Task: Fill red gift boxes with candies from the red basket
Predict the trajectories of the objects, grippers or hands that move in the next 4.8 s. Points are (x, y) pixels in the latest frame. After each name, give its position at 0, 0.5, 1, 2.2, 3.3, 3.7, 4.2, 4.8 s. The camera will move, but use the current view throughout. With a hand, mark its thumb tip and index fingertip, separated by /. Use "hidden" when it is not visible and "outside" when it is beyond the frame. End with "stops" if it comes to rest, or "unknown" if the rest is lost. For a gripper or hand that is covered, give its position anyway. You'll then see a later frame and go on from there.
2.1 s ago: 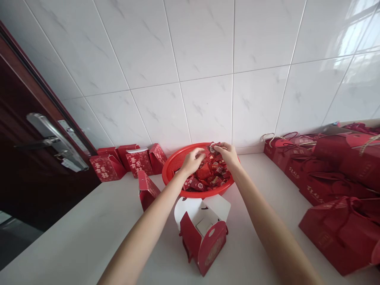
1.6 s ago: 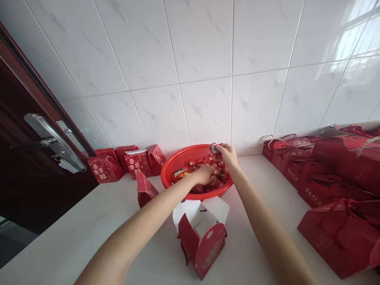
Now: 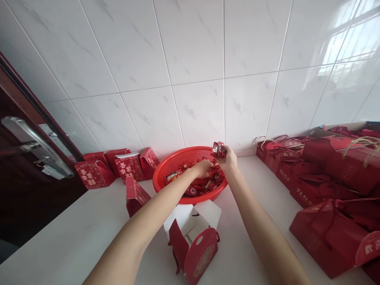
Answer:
handful of red wrapped candies: (219, 150) (217, 151) (201, 157) (199, 162) (200, 166) (201, 166) (201, 175) (202, 161)
red candy packet with white label: hidden hidden (183, 176) (189, 185) (182, 185) (182, 186) (180, 186) (184, 172)
left hand: (210, 177)/(213, 174) (210, 172)/(208, 172) (186, 167)/(187, 166) (188, 182)/(186, 188) (180, 178)/(181, 183) (179, 178)/(179, 183) (178, 178)/(178, 182) (183, 180)/(183, 174)
right hand: (220, 144)/(222, 147) (219, 144)/(220, 145) (198, 142)/(198, 145) (183, 166)/(189, 160) (183, 168)/(190, 167) (187, 172)/(193, 170) (188, 191)/(188, 180) (183, 168)/(191, 170)

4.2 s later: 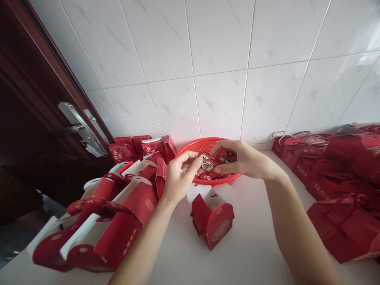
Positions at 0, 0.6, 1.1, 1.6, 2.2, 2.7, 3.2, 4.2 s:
handful of red wrapped candies: (226, 158) (228, 144) (231, 149) (230, 149) (236, 163) (234, 160) (240, 155) (229, 142)
red candy packet with white label: (207, 165) (210, 153) (209, 153) (210, 153) (210, 157) (212, 156) (207, 154) (212, 159)
left hand: (206, 158)/(203, 162) (210, 160)/(207, 156) (203, 154)/(202, 163) (209, 158)/(208, 167) (209, 161)/(203, 175) (211, 162)/(203, 175) (202, 159)/(198, 173) (208, 162)/(192, 177)
right hand: (214, 169)/(213, 161) (211, 149)/(217, 152) (215, 159)/(227, 159) (214, 153)/(225, 158) (217, 160)/(225, 163) (218, 160)/(222, 162) (221, 138)/(226, 147) (228, 144)/(227, 137)

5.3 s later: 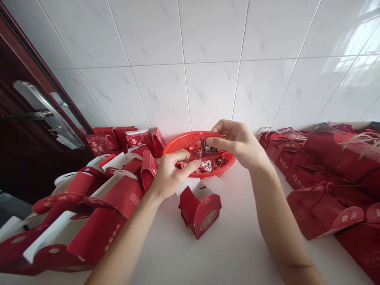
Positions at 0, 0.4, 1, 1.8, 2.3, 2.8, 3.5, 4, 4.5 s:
red gift box with cord handles: (200, 209) (200, 209) (200, 209) (200, 212) (196, 213) (190, 232) (191, 245) (190, 241) (193, 239)
handful of red wrapped candies: (211, 146) (211, 145) (208, 149) (199, 183) (192, 212) (192, 212) hidden hidden hidden
left hand: (199, 160)/(181, 170) (199, 160)/(182, 171) (195, 162)/(177, 170) (186, 196)/(174, 202) (178, 203)/(171, 212) (170, 213)/(173, 217) (191, 221)/(195, 204) (193, 225)/(198, 208) (192, 216)/(198, 192)
right hand: (204, 141)/(215, 139) (204, 143)/(212, 142) (202, 149)/(211, 147) (197, 172)/(197, 174) (202, 170)/(205, 171) (213, 203)/(214, 191) (213, 222)/(212, 202) (206, 243)/(202, 227) (199, 248)/(200, 232)

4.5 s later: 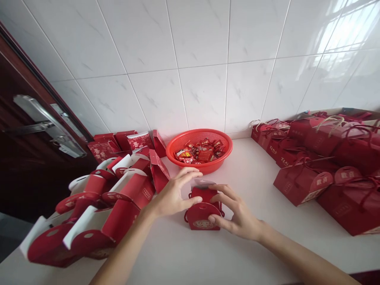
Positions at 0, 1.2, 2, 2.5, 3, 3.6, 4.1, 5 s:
red gift box with cord handles: (205, 209) (205, 208) (208, 208) (208, 210) (209, 209) (209, 197) (221, 180) (226, 183)
left hand: (200, 196)/(203, 177) (207, 207)/(207, 191) (204, 200)/(202, 188) (204, 198)/(205, 190) (189, 202)/(194, 188) (174, 171)/(186, 162) (209, 157)/(219, 144) (223, 172)/(219, 146)
right hand: (210, 218)/(209, 207) (215, 204)/(212, 196) (217, 187)/(226, 200) (208, 190)/(212, 193) (208, 195)/(210, 192) (221, 163)/(217, 155) (221, 157)/(217, 146) (222, 154)/(221, 145)

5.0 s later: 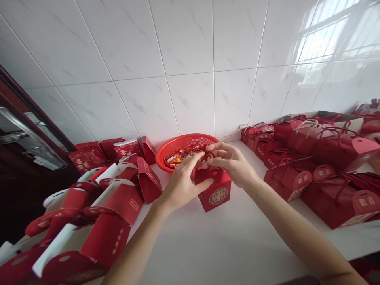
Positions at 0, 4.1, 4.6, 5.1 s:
red gift box with cord handles: (213, 188) (263, 163) stops
right hand: (208, 160)/(209, 151) (243, 177)/(244, 172) (230, 176)/(228, 173) (174, 177)/(170, 176)

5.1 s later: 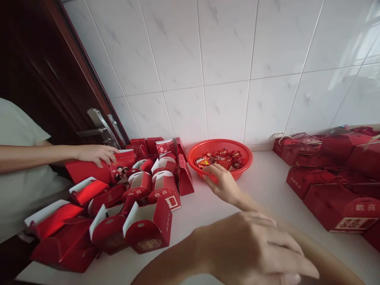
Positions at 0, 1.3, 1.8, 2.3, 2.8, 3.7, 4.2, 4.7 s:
red gift box with gold emblem: (148, 226) (213, 193) (220, 202) (222, 199) (218, 204) (223, 205) (225, 208) (225, 208)
left hand: (296, 275)/(307, 272) (212, 178)/(221, 178) (211, 196)/(214, 200) (224, 198)/(212, 204) (218, 216)/(218, 187) (224, 216)/(225, 188) (222, 162)/(225, 163) (220, 168)/(220, 157)
right hand: (206, 176)/(202, 174) (221, 195)/(223, 189) unknown

